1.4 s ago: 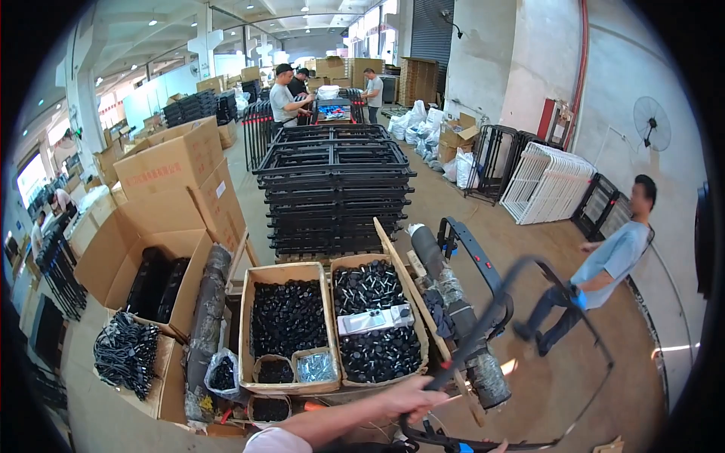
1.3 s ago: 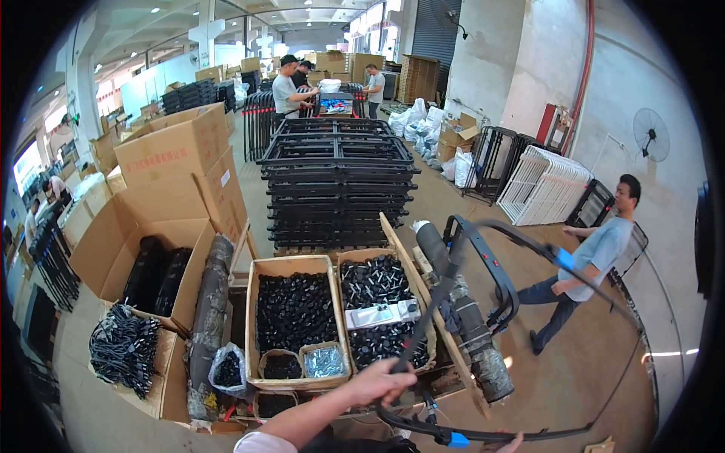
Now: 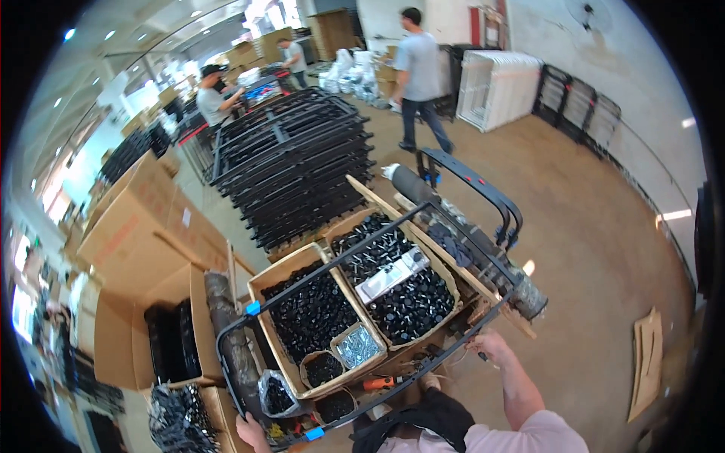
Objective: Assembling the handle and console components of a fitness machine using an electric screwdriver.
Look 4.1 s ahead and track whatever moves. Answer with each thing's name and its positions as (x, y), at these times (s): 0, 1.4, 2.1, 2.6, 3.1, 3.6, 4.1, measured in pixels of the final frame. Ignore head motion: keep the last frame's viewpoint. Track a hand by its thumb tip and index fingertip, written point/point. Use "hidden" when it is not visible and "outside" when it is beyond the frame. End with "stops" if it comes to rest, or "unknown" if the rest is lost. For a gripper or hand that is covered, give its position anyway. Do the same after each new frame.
black power screwdriver with hose: (481, 351) (543, 276) (533, 273) (531, 279) (538, 280) (505, 239) (430, 173)
left hand: (247, 414)/(240, 416) (543, 259)/(543, 264) (534, 261)/(534, 264) (534, 266)/(534, 270) (543, 265)/(543, 269) (505, 219)/(507, 226) (428, 160)/(431, 164)
right hand: (471, 343)/(466, 337) (541, 286)/(545, 291) (534, 283)/(538, 287) (530, 291)/(533, 297) (536, 296)/(539, 294) (503, 249)/(509, 251) (430, 183)/(435, 184)

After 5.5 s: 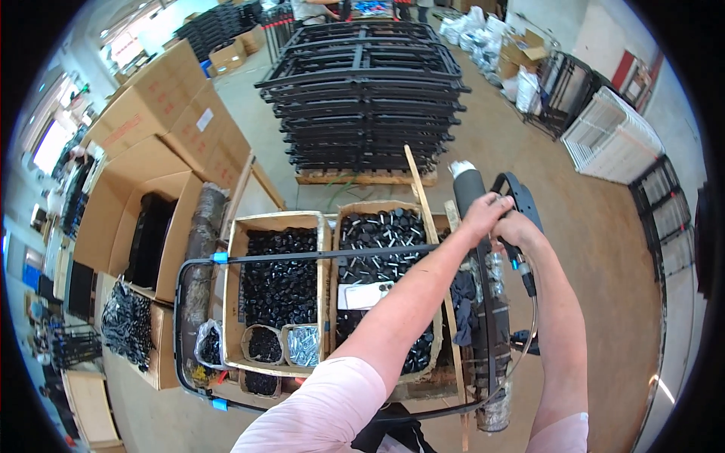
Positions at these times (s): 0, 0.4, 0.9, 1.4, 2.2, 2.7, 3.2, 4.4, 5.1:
black power screwdriver with hose: (505, 236) (499, 239) (345, 237) (331, 233) (336, 248) (340, 244) (337, 406) (333, 445) (328, 440)
left hand: (505, 198)/(504, 205) (500, 195)/(499, 201) (347, 209)/(353, 217) (327, 208)/(335, 214) (328, 211)/(337, 215) (317, 205)/(329, 210) (342, 398)/(353, 393) (335, 449)/(340, 439) (332, 440)/(337, 432)
right hand: (487, 235)/(489, 235) (481, 234)/(485, 239) (331, 253)/(349, 259) (319, 245)/(335, 247) (324, 253)/(326, 253) (324, 248)/(330, 242) (324, 422)/(353, 424) outside/(349, 439) outside/(343, 442)

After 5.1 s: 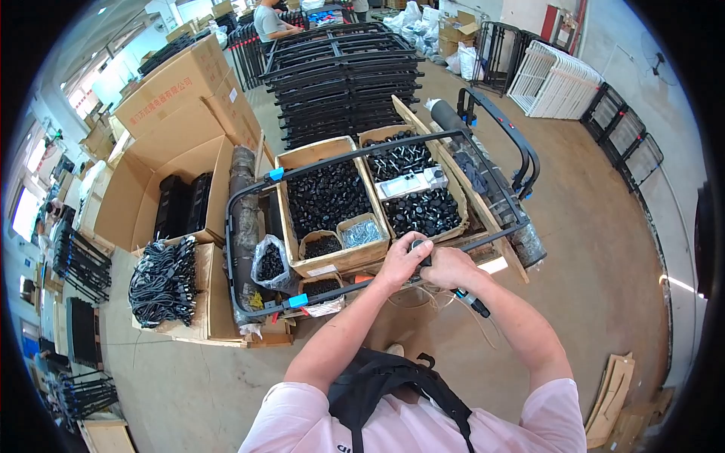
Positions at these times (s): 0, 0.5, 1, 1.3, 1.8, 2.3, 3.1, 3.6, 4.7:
black power screwdriver with hose: (425, 257) (431, 256) (392, 218) (327, 231) (297, 228) (295, 226) (293, 224) (292, 225) (303, 220)
left hand: (430, 243)/(429, 246) (436, 239)/(435, 241) (382, 201)/(382, 202) (317, 211)/(330, 224) (288, 213)/(290, 229) (288, 211)/(287, 226) (289, 207)/(282, 222) (289, 210)/(280, 223) (299, 206)/(290, 220)
right hand: (427, 272)/(436, 266) (432, 271)/(433, 263) (386, 237)/(390, 216) (333, 242)/(327, 213) (302, 237)/(295, 213) (299, 236)/(295, 211) (296, 235)/(294, 217) (296, 237)/(292, 219) (306, 233)/(306, 208)

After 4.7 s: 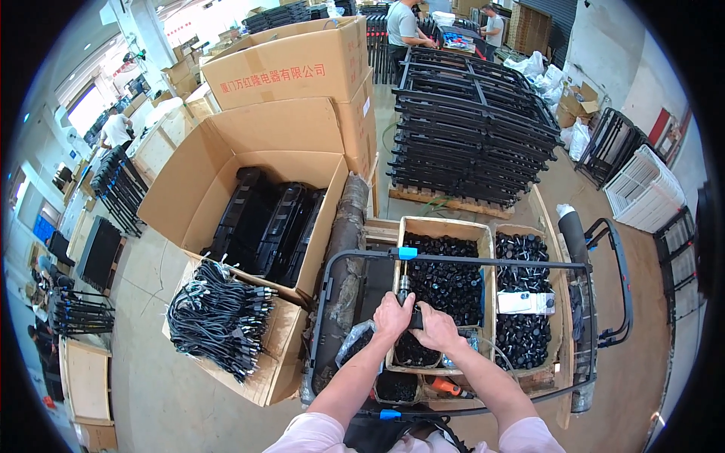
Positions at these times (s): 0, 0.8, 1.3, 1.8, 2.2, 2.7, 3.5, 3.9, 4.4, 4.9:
black power screwdriver with hose: (412, 314) (413, 306) (414, 307) (416, 313) (418, 350) outside (378, 448) (376, 446) stops
left hand: (413, 295)/(395, 302) (414, 287)/(395, 291) (418, 290)/(398, 292) (421, 296)/(400, 298) (426, 334)/(404, 334) (399, 440)/(394, 439) (375, 429)/(371, 431) (376, 428)/(370, 429) (377, 423)/(370, 422) (377, 421)/(370, 422)
right hand: (412, 331)/(422, 303) (414, 324)/(421, 295) (416, 327)/(419, 305) (415, 333)/(420, 311) (420, 376)/(429, 351) outside/(408, 452) outside/(387, 440) outside/(388, 440) outside/(390, 433) outside/(382, 439)

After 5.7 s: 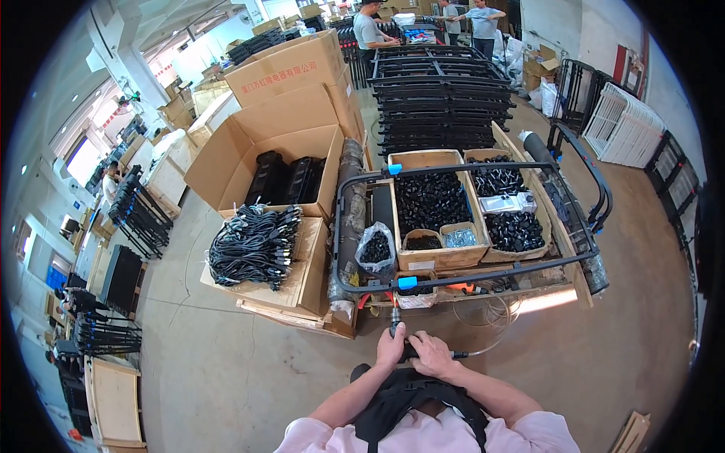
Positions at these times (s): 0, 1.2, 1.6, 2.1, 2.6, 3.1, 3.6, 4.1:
black power screwdriver with hose: (406, 348) (416, 339) (415, 337) (419, 343) (437, 351) (530, 297) (529, 285) hidden
left hand: (402, 325)/(399, 335) (413, 318)/(407, 329) (413, 313)/(406, 323) (418, 323)/(414, 332) (438, 332)/(430, 340) (502, 257)/(500, 255) (513, 261)/(512, 252) (526, 202)/(526, 202)
right hand: (412, 361)/(411, 341) (422, 355)/(427, 324) (424, 349)/(424, 331) (428, 357)/(426, 339) (443, 364)/(447, 340) (528, 312)/(538, 297) (530, 297)/(537, 284) (519, 251)/(518, 249)

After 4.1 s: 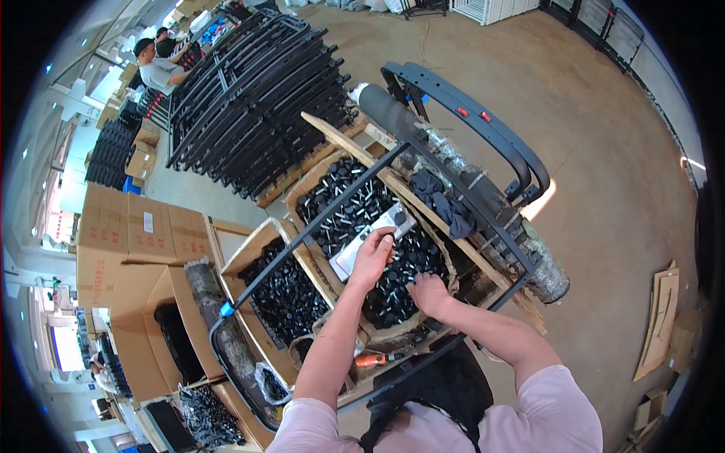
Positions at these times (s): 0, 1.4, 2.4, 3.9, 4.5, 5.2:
black round-headed threaded foot: (389, 238) (392, 148) (393, 146) (394, 144) (399, 143) hidden
black round-headed threaded foot: hidden (516, 293) (531, 274) (533, 281) (531, 280) hidden
left hand: (388, 240)/(391, 232) (392, 145)/(393, 131) (398, 144)/(400, 135) (397, 145)/(399, 137) (408, 144)/(398, 130) (398, 141)/(372, 129)
right hand: (415, 294)/(413, 289) (511, 304)/(516, 288) (524, 277)/(533, 273) (537, 293)/(541, 288) (524, 283)/(539, 284) (524, 279)/(541, 285)

